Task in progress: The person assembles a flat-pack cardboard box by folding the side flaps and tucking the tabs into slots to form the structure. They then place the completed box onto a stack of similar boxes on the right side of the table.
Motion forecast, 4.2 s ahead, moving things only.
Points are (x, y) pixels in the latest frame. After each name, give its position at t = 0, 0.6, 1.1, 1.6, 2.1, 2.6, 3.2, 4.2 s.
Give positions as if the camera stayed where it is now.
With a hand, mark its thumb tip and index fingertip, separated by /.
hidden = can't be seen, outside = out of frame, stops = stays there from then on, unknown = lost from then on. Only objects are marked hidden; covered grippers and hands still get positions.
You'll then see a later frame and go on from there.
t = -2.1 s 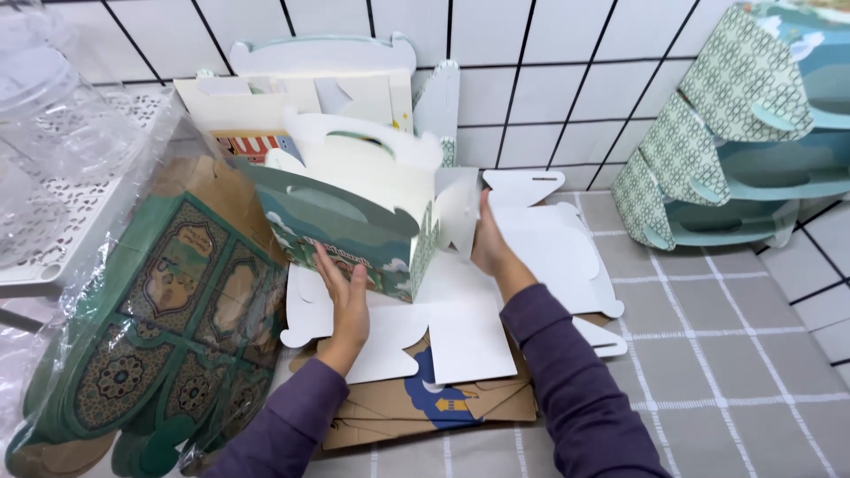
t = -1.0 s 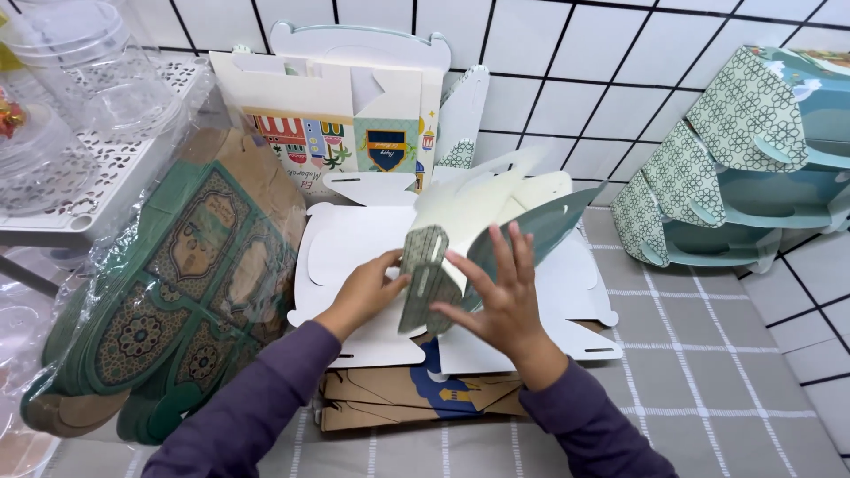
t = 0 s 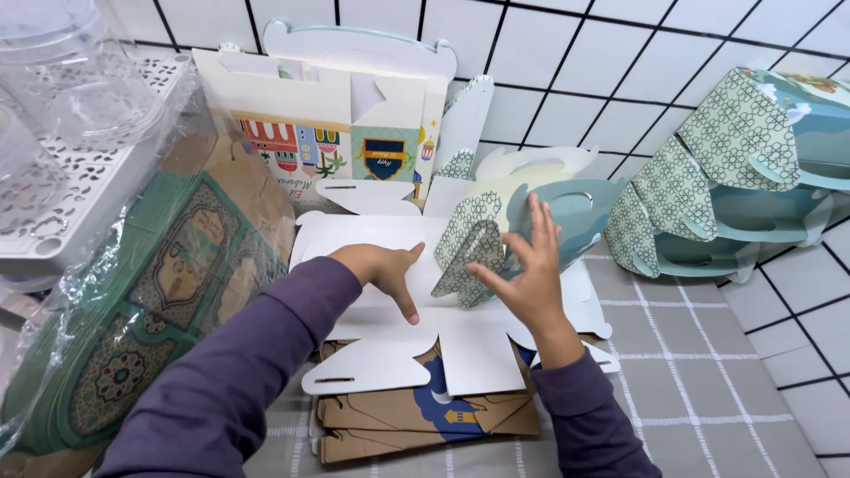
teal cardboard gift box with handle: (518, 228) (537, 214) (550, 219) (550, 224) (553, 219) (562, 229) (556, 221) (491, 228)
left hand: (417, 320)/(415, 245) (509, 296)/(460, 200) (519, 298)/(466, 208) (526, 304)/(478, 215) (524, 302)/(468, 215) (526, 310)/(498, 231) (524, 305)/(487, 222) (398, 238)/(394, 184)
right hand: (467, 265)/(493, 246) (531, 229)/(546, 232) (549, 231)/(582, 244) (524, 235)/(562, 238) (563, 238)/(591, 254) (550, 235)/(578, 239) (527, 240)/(557, 203) (575, 270)/(580, 234)

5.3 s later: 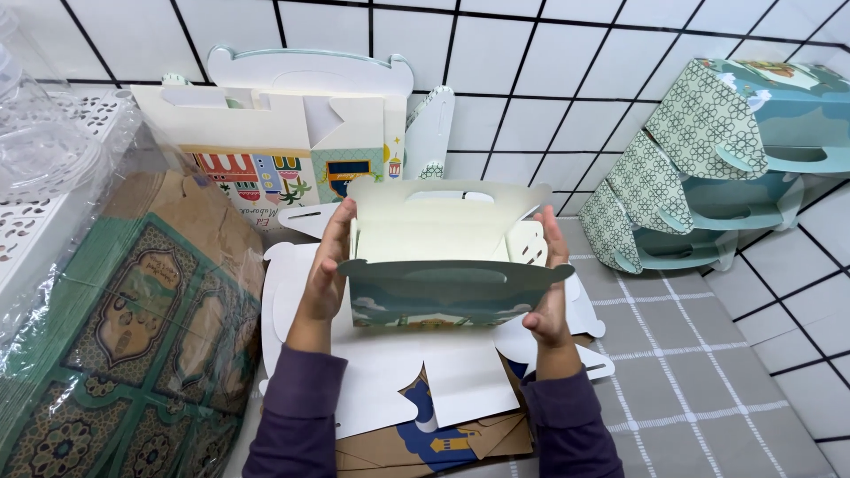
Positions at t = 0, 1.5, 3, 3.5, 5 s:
teal cardboard gift box with handle: (449, 266) (450, 289) (450, 294) (450, 294) (444, 297)
left hand: (321, 267)/(350, 200) (328, 253)/(350, 247) (386, 263)/(351, 230) (383, 264)/(377, 246) (391, 275)/(391, 257)
right hand: (524, 333)/(553, 217) (556, 268)/(565, 271) (537, 266)/(555, 252) (523, 270)/(552, 249) (454, 268)/(454, 245)

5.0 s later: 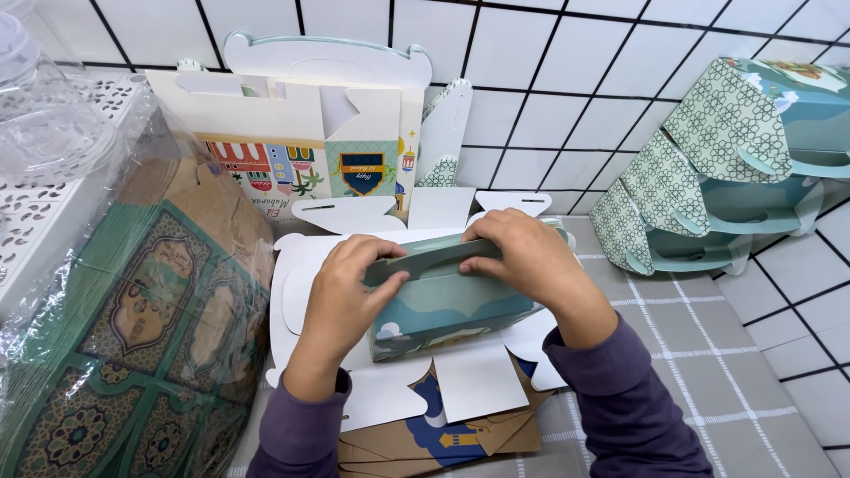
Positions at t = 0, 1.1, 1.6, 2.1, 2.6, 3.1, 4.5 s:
teal cardboard gift box with handle: (454, 295) (466, 288) (454, 277) (446, 286) (439, 283) (437, 284) (445, 297)
left hand: (402, 272)/(402, 253) (411, 317)/(418, 309) (409, 299)/(421, 281) (392, 308)/(407, 294) (394, 304)/(421, 288) (394, 332)/(419, 319) (385, 333)/(405, 338)
right hand: (465, 266)/(466, 243) (477, 311)/(486, 290) (465, 286)/(470, 282) (488, 261)/(492, 250) (463, 296)/(454, 242) (465, 310)/(445, 268) (498, 346)/(468, 308)

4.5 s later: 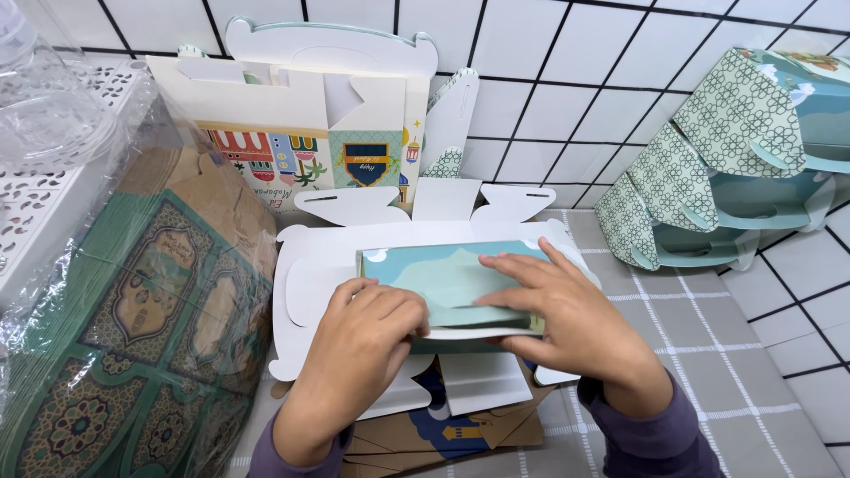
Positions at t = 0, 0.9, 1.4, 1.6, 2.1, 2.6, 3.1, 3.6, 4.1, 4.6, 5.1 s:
teal cardboard gift box with handle: (452, 292) (448, 287) (448, 299) (450, 299) (446, 295) (446, 296) (444, 301) (435, 301) (434, 301) (437, 303) (465, 311)
left hand: (391, 328)/(411, 334) (429, 331)/(435, 301) (378, 309)/(453, 293) (408, 329)/(447, 306) (429, 334)/(432, 312) (437, 356)/(446, 303) (441, 371)/(450, 317) (434, 356)/(446, 259) (423, 260)/(408, 220) (372, 329)/(382, 255) (452, 420)/(307, 326)
right hand: (505, 342)/(475, 304) (446, 305)/(449, 272) (468, 324)/(460, 290) (473, 327)/(470, 295) (450, 305)/(458, 296) (478, 324)/(469, 294) (487, 334)/(476, 299) (454, 298)/(455, 290) (485, 304)/(473, 284) (552, 242)/(541, 216) (520, 247)/(503, 239)

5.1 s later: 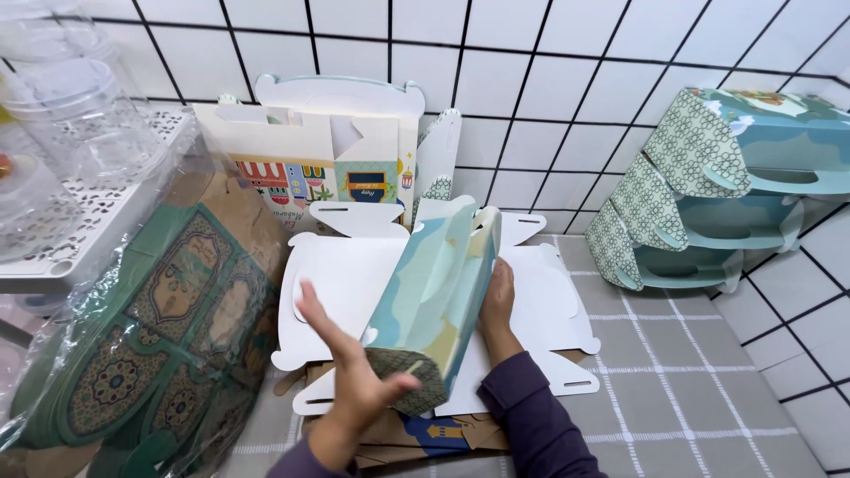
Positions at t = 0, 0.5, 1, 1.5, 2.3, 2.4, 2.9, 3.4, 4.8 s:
teal cardboard gift box with handle: (432, 299) (439, 269) (438, 258) (422, 253) (418, 254) (417, 253) (414, 251) (432, 255) (425, 279)
left hand: (413, 384)/(299, 301) (400, 328)/(332, 285) (392, 290)/(354, 261) (363, 289)/(340, 269) (362, 293)/(343, 274) (362, 292)/(342, 275) (364, 291)/(342, 275) (353, 297)/(326, 261) (344, 253)/(343, 238)
right hand: (502, 262)/(489, 256) (504, 260)/(487, 262) (509, 263)/(494, 267) (499, 271)/(490, 260) (483, 272)/(485, 256) (483, 271)/(486, 255) (485, 270)/(488, 252) (539, 237)/(545, 202) (516, 243)/(515, 227)

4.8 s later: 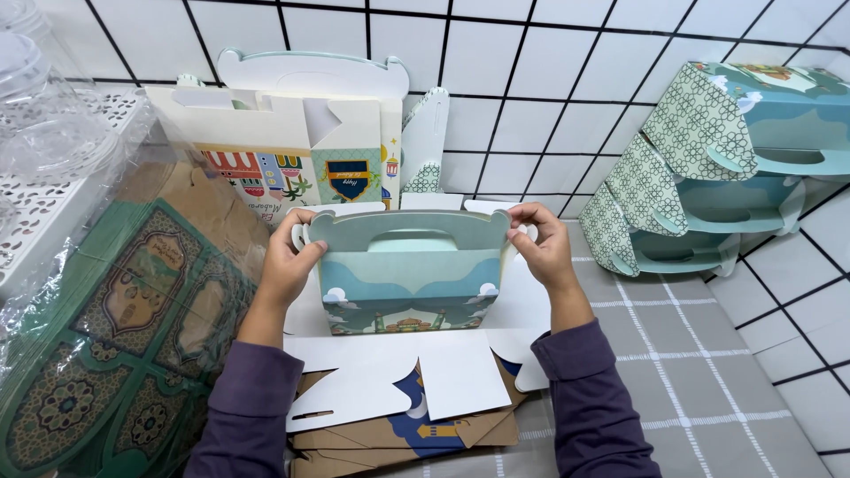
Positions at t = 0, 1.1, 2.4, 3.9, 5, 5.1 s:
left hand: (323, 246)/(322, 230) (326, 249)/(333, 229) (340, 250)/(342, 232) (340, 228)/(343, 185) (345, 222)/(357, 209) (344, 220)/(357, 209)
right hand: (508, 230)/(507, 214) (389, 270)/(398, 232) (398, 247)/(402, 233) (407, 220)/(416, 206) (413, 222)/(423, 216) (421, 227)/(425, 219)

